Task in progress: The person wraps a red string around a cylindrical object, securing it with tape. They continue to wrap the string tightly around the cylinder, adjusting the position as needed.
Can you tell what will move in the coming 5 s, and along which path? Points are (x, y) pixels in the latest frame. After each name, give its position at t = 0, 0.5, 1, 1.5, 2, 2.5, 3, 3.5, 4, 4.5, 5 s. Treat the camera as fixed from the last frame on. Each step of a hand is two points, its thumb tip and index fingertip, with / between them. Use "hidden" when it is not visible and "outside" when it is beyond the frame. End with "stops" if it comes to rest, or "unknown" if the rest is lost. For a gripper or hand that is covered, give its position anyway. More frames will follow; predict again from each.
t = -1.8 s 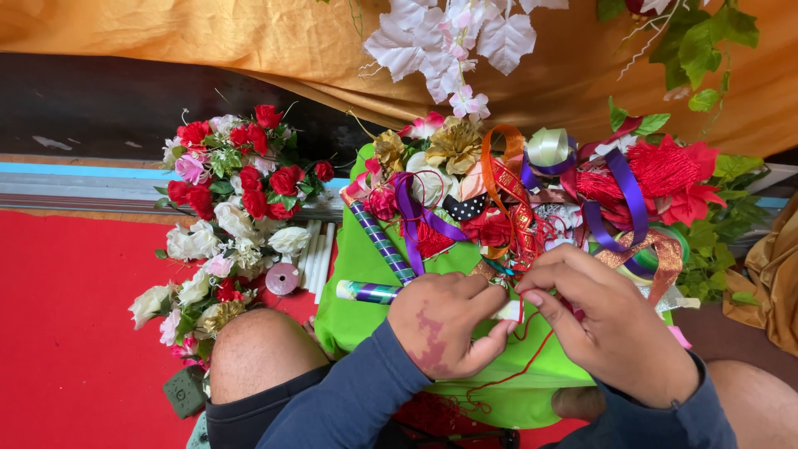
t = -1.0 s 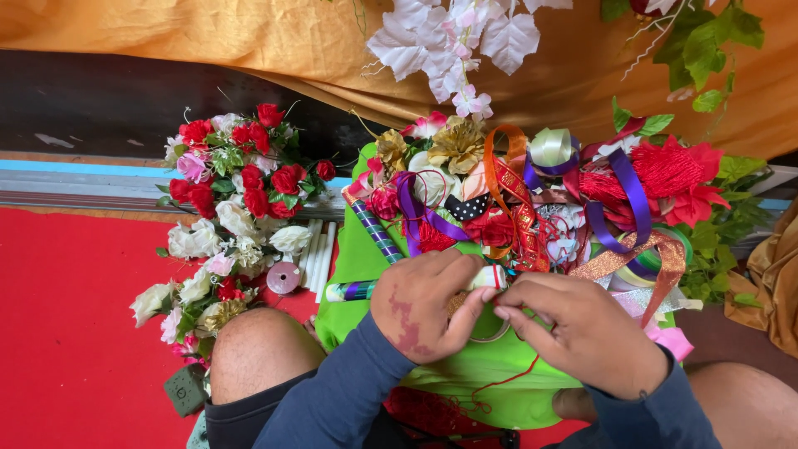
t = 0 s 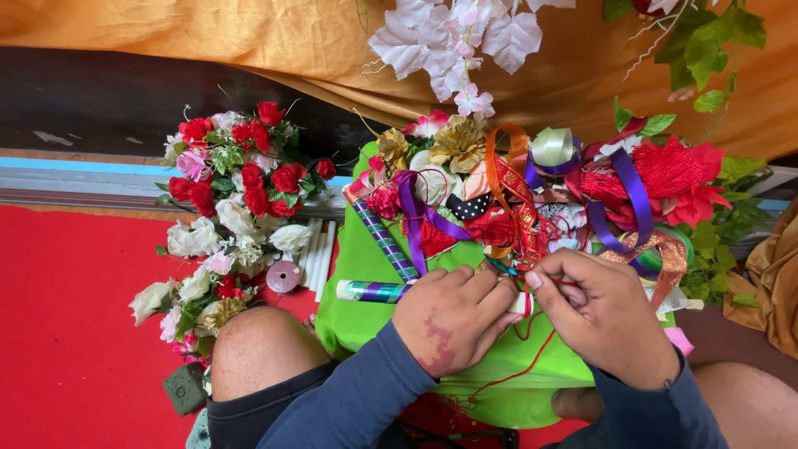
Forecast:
white tube wrapped in green and purple ribbon: (434, 297) (444, 298) (416, 280) (435, 292) (435, 287) (417, 282) (434, 294) (440, 293) (445, 295) (457, 266) (463, 279)
left hand: (521, 314)/(506, 292) (522, 324)/(514, 296) (491, 283)/(477, 268) (517, 311)/(504, 285) (515, 309)/(513, 268) (495, 285)/(489, 267) (514, 313)/(513, 286) (519, 321)/(520, 297) (522, 325)/(526, 302) (484, 264)/(477, 246) (480, 259)/(474, 261)
right hand: (531, 278)/(539, 295) (529, 284)/(535, 306) (508, 309)/(505, 308) (529, 275)/(528, 281) (527, 279)/(529, 291) (506, 310)/(507, 315) (526, 274)/(526, 283) (524, 281)/(525, 297) (527, 282)/(522, 296) (511, 295)/(507, 291) (507, 290)/(519, 266)

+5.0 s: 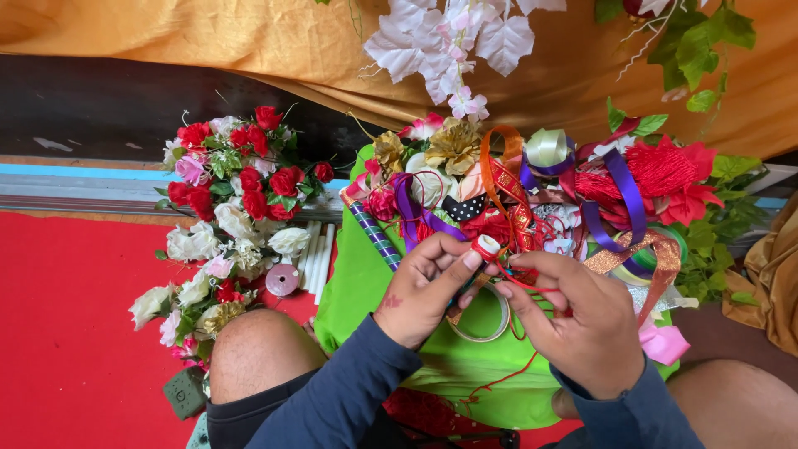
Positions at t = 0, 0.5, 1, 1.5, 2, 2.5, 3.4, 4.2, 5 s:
white tube wrapped in green and purple ribbon: (459, 279) (471, 299) (469, 313) (447, 296) (453, 275) (438, 299) (426, 282) (423, 286) (426, 206)
thin red string: (529, 362) (528, 361) (528, 360) (532, 360) (530, 366) (530, 362) (534, 364) (529, 362) (494, 350)
left hand: (475, 259)/(470, 261) (488, 272)/(478, 274) (484, 271)/(480, 283) (464, 254)/(459, 264) (487, 269)/(481, 257) (512, 318)/(508, 288) (490, 293)/(472, 277) (487, 298)/(483, 304) (483, 265)/(471, 256)
right hand: (503, 290)/(514, 265) (510, 278)/(512, 274) (509, 282)/(518, 273) (534, 268)/(532, 263) (520, 306)/(516, 307) (528, 279)/(528, 291) (503, 305)/(502, 308) (508, 287)/(509, 293) (498, 279)/(506, 276)

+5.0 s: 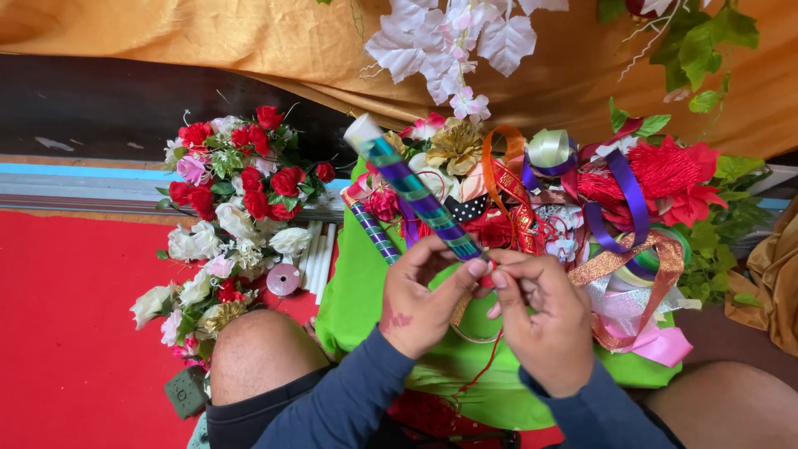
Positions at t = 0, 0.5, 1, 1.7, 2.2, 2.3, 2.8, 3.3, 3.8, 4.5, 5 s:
white tube wrapped in green and purple ribbon: (426, 207) (443, 205) (461, 202) (468, 203) (469, 200) (468, 200) (488, 207) (470, 200) stops
thin red string: (494, 352) (515, 354) (512, 356) (511, 356) (513, 356) (512, 356) (515, 353) stops
left hand: (483, 266)/(471, 257) (478, 273)/(487, 233) (465, 264)/(483, 239) (469, 272)/(494, 250) (476, 278)/(492, 244) (475, 277)/(495, 243) (475, 280)/(476, 250) (480, 276)/(488, 254) (480, 277)/(489, 249) (472, 274)/(470, 243) (469, 270)/(470, 241)
right hand: (499, 280)/(506, 277) (512, 275)/(517, 280) (485, 309)/(494, 280) (484, 319)/(497, 292) (485, 325)/(496, 290) (493, 313)/(504, 296) (498, 296)/(506, 297) (505, 287)/(507, 290) stops

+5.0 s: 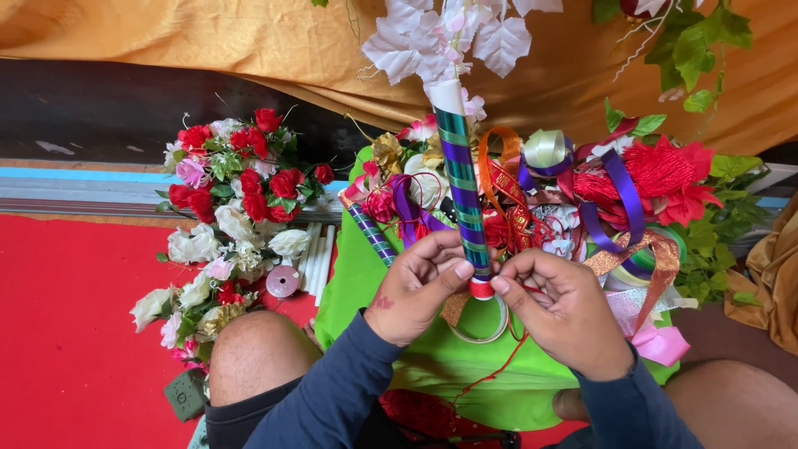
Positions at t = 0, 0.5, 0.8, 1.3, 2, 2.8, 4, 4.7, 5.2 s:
white tube wrapped in green and purple ribbon: (465, 200) (447, 205) (454, 209) (452, 207) (445, 212) (473, 202) (483, 200) (493, 199) (495, 201)
left hand: (465, 270)/(466, 241) (469, 269)/(475, 245) (477, 279)/(477, 250) (476, 277)/(476, 250) (480, 279)/(483, 245) (466, 260)/(472, 242) (466, 261)/(476, 243) (473, 284)/(481, 244) (472, 280)/(477, 243)
right hand: (497, 284)/(501, 288) (498, 283)/(502, 289) (491, 287)/(496, 290) (492, 287)/(499, 290) (491, 287)/(497, 291) (493, 282)/(494, 287) (481, 299)/(487, 278) (489, 307)/(504, 283) (499, 290)/(502, 288)

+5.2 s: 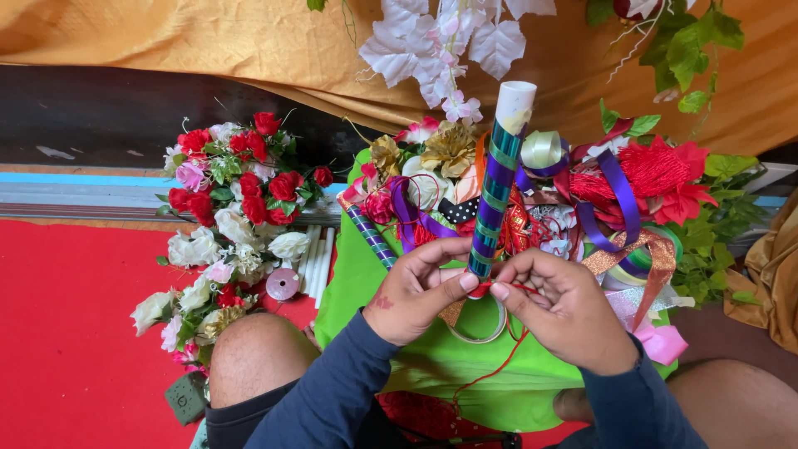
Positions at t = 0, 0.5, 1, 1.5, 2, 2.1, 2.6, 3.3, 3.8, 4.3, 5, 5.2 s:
white tube wrapped in green and purple ribbon: (493, 202) (483, 205) (496, 199) (501, 212) (572, 209) (582, 194) (551, 185) (543, 192) (562, 214) (507, 204) (530, 209) (544, 220)
left hand: (470, 281)/(476, 244) (471, 279)/(481, 247) (479, 292)/(479, 246) (476, 290)/(492, 256) (488, 280)/(488, 238) (496, 288)/(495, 254) (482, 274)/(496, 258) (478, 283)/(505, 297) (479, 294)/(500, 329) (480, 280)/(508, 290) (470, 290)/(495, 325) (473, 294)/(490, 341)
right hand: (497, 290)/(500, 289) (494, 288)/(500, 289) (500, 290)/(506, 288) (490, 295)/(494, 282) (495, 274)/(489, 254) (503, 272)/(496, 253) (508, 278)/(505, 262) (510, 286)/(514, 284) (509, 306)/(498, 303) (488, 289)/(506, 293) (503, 299)/(501, 279) (501, 310)/(491, 305)

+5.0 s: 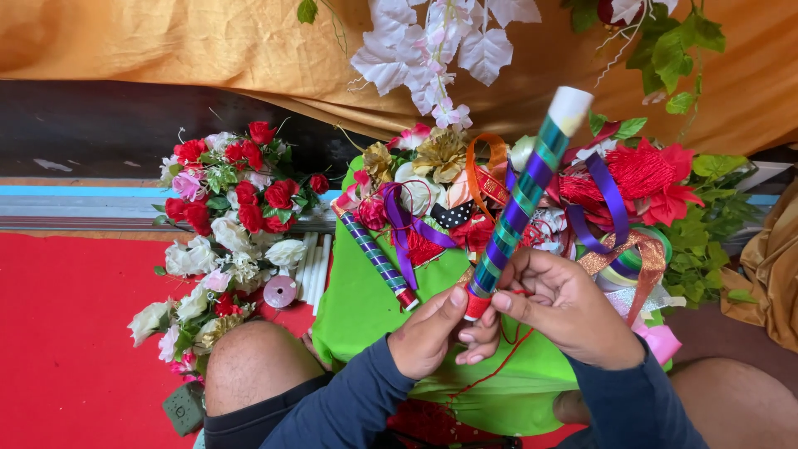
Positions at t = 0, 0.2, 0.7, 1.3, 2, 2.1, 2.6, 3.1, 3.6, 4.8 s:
white tube wrapped in green and purple ribbon: (519, 212) (533, 222) (498, 209) (512, 210) (525, 208) (490, 189) (401, 146) (494, 198) (497, 197) (515, 199)
thin red string: (511, 353) (512, 352) (515, 356) (512, 353) (510, 356) (511, 356) (475, 349) (462, 327) (512, 357) (509, 356)
left hand: (462, 293)/(488, 328) (465, 297)/(483, 343) (471, 281)/(491, 299) (460, 286)/(483, 318) (470, 278)/(481, 297) (446, 263)/(463, 280) (386, 230)/(410, 245) (456, 277)/(469, 287) (457, 282)/(475, 292) (462, 279)/(481, 290)
right hand: (496, 301)/(494, 282) (493, 313)/(484, 308) (484, 292)/(493, 288) (491, 297)/(498, 293) (483, 288)/(498, 292) (494, 288)/(507, 300) outside/(568, 428) (467, 303)/(471, 302) (492, 292)/(493, 290) (489, 290)/(498, 288)

